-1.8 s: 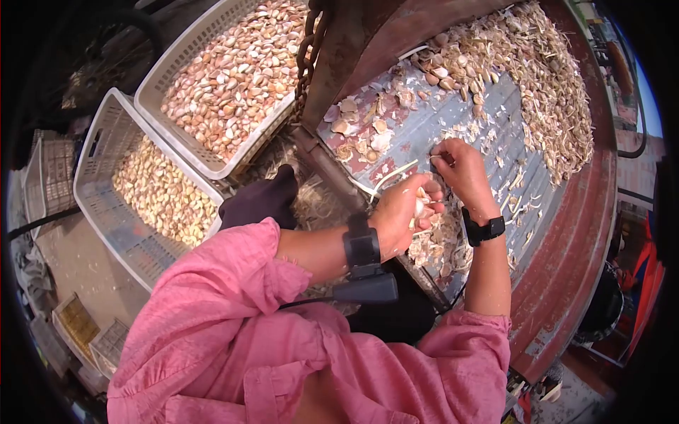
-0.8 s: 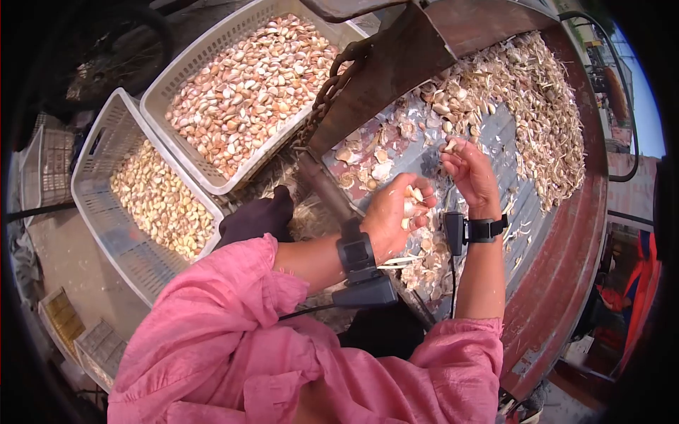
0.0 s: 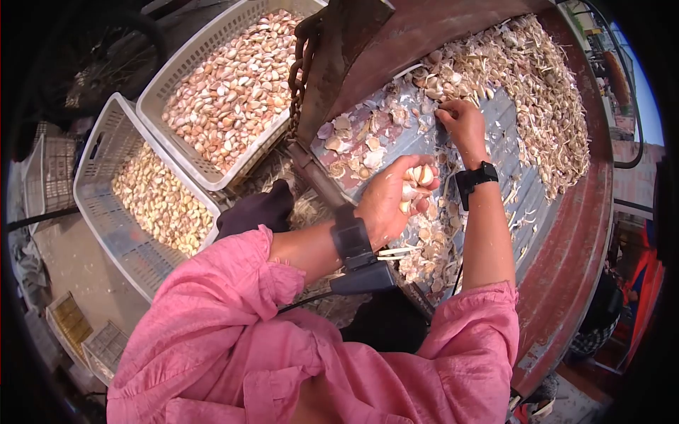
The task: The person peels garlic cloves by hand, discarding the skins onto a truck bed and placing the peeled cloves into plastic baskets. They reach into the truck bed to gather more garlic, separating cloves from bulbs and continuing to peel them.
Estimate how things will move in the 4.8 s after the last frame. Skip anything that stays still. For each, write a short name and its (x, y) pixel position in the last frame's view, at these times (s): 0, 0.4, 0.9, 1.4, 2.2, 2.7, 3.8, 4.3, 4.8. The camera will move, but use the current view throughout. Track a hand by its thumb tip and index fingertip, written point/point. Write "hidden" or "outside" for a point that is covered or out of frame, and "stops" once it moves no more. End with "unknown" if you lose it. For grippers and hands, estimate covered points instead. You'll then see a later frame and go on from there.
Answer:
white garlic clove: (439, 110) (455, 156) (168, 260) hidden hidden hidden hidden hidden hidden
large white garlic clove: hidden hidden hidden (450, 143) (364, 378) outside hidden hidden hidden
left hand: (414, 159)/(430, 163) (416, 164)/(430, 168) (418, 171)/(428, 174) (416, 169)/(428, 174) (347, 395)/(365, 355) outside unknown
right hand: (443, 110)/(445, 103) (458, 159)/(458, 131) (458, 126)/(455, 113) (459, 143)/(453, 131) (365, 388)/(372, 369) outside outside/(367, 421) (432, 355)/(430, 349) (471, 128)/(478, 120)

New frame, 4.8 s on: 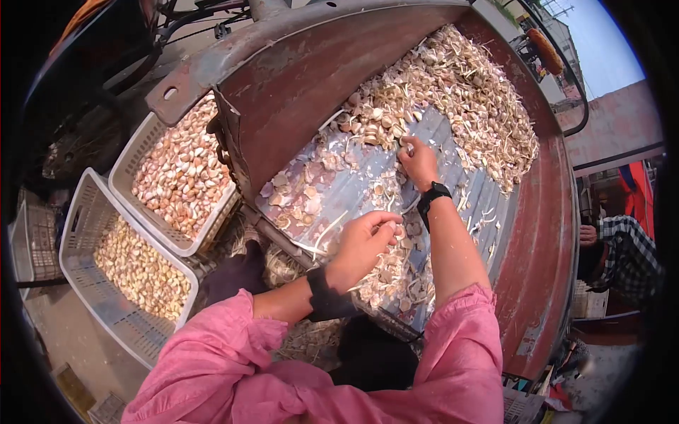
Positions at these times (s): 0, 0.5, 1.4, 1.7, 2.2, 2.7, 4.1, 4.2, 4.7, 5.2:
garlic clove: hidden hidden (382, 194) (403, 233) (415, 325) outside hidden hidden hidden hidden
left hand: (394, 226)/(401, 220) (357, 207)/(354, 196) (360, 204)/(358, 193) (397, 223)/(400, 229) (404, 318)/(408, 315) outside (396, 219)/(403, 221) (391, 215)/(398, 218) (383, 201)/(396, 203) (385, 196)/(391, 198)
right hand: (402, 153)/(408, 145) (407, 209)/(404, 203) (384, 203)/(386, 200) (405, 254)/(409, 244) (414, 345)/(421, 336) outside (425, 112)/(425, 110) (413, 112)/(415, 108) (406, 201)/(399, 197) (407, 170)/(401, 166)

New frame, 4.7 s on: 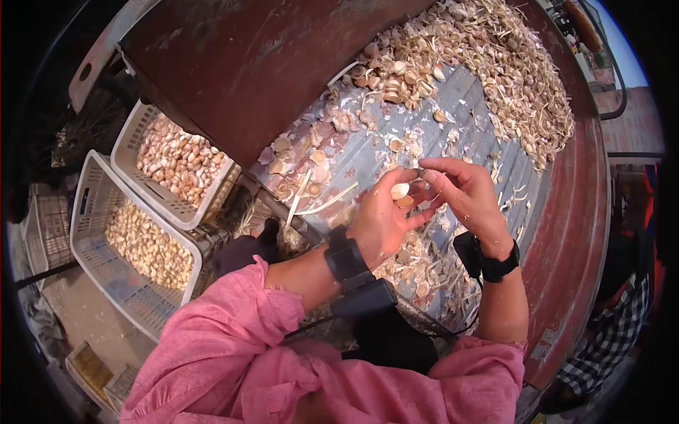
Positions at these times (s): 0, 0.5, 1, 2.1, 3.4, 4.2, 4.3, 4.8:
handful of garlic cloves: (401, 194) (408, 204) (415, 217) (457, 372) hidden hidden hidden hidden
small garlic clove: hidden hidden (444, 207) (475, 225) (458, 230) hidden hidden hidden
left hand: (403, 172)/(420, 175) (406, 166)/(413, 168) (444, 217)/(445, 198) (477, 405)/(479, 395) (452, 229)/(460, 235) (424, 189)/(430, 182) (417, 182)/(423, 175) (407, 178)/(416, 177)
right hand: (432, 175)/(423, 168) (434, 135)/(427, 129) (451, 213)/(446, 191) (482, 226)/(478, 213) (460, 235)/(466, 226) (467, 85)/(467, 82) (446, 67)/(448, 63) (468, 149)/(470, 134)

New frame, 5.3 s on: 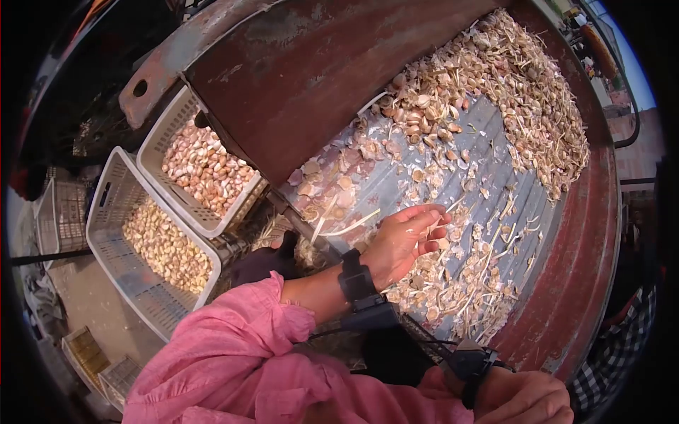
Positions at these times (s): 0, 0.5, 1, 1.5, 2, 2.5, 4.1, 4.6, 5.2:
handful of garlic cloves: hidden (420, 230) (416, 230) (412, 231) (408, 231) hidden hidden (477, 389) (487, 349)
pale yellow garlic clove: (487, 197) (484, 219) (390, 234) hidden hidden hidden hidden hidden hidden
small white garlic clove: hidden hidden hidden hidden (472, 172) (451, 216) hidden hidden hidden
left hand: (433, 214)/(440, 212) (424, 201)/(443, 205) (410, 212)/(421, 208) (421, 210)/(428, 205) (418, 206)/(429, 205) (447, 220)/(449, 221) (442, 237)/(443, 239) outside/(520, 416) outside
right hand: outside (477, 229)/(495, 224) (384, 252)/(399, 224) (492, 166)/(490, 163) (479, 174)/(470, 166) (458, 220)/(457, 216) (448, 226)/(449, 246) (471, 160)/(470, 149) (491, 194)/(479, 181)

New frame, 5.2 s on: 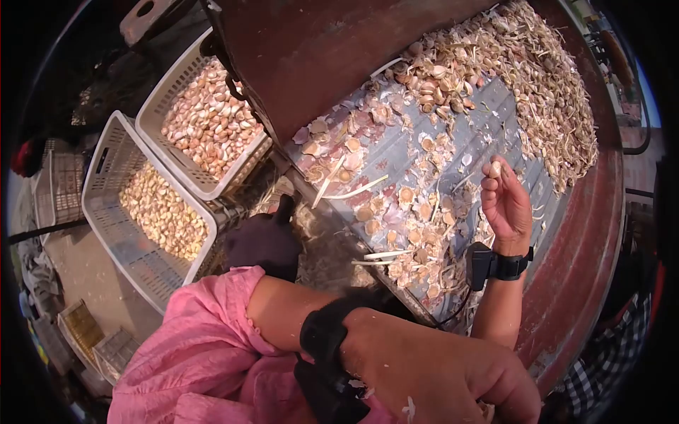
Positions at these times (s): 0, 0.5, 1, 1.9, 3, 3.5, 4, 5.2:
handful of garlic cloves: (508, 328) (509, 300) (428, 186) (440, 196) (424, 185) (421, 194) (456, 221) (429, 180)
garlic clove: (494, 170) (525, 194) hidden hidden hidden hidden hidden hidden
pale garlic clove: hidden hidden hidden hidden (462, 114) (478, 119) (482, 204) hidden
left hand: outside (516, 261)/(530, 271) (434, 159)/(444, 164) (453, 171)/(459, 180) (427, 159)/(435, 163) (431, 165)/(435, 167) (471, 196)/(476, 199) (435, 156)/(438, 160)
right hand: (506, 170)/(493, 156) (526, 194)/(523, 181) (470, 108)/(469, 93) (487, 202)/(481, 190) (490, 96)/(488, 91) (476, 118)/(479, 117) (481, 214)/(484, 193) (453, 135)/(452, 128)

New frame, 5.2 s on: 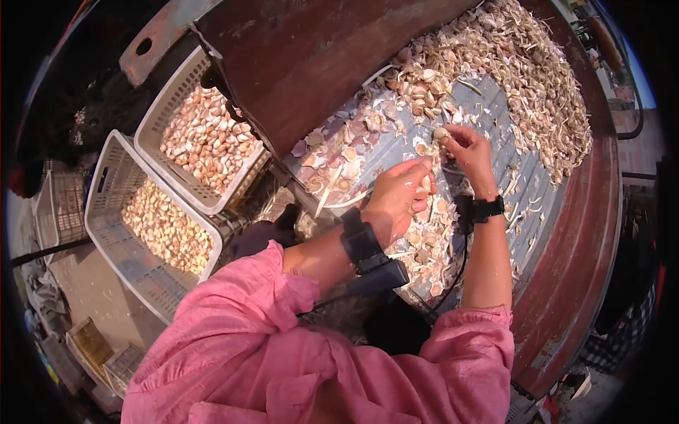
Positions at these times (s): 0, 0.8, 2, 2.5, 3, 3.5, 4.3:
handful of garlic cloves: (424, 184) (343, 236) hidden hidden hidden hidden hidden
papery garlic clove: (440, 135) hidden outside outside outside outside outside
left hand: (428, 161)/(432, 164) (338, 199)/(344, 201) outside outside outside outside outside
right hand: (446, 137)/(445, 130) (410, 219)/(407, 208) outside outside unknown

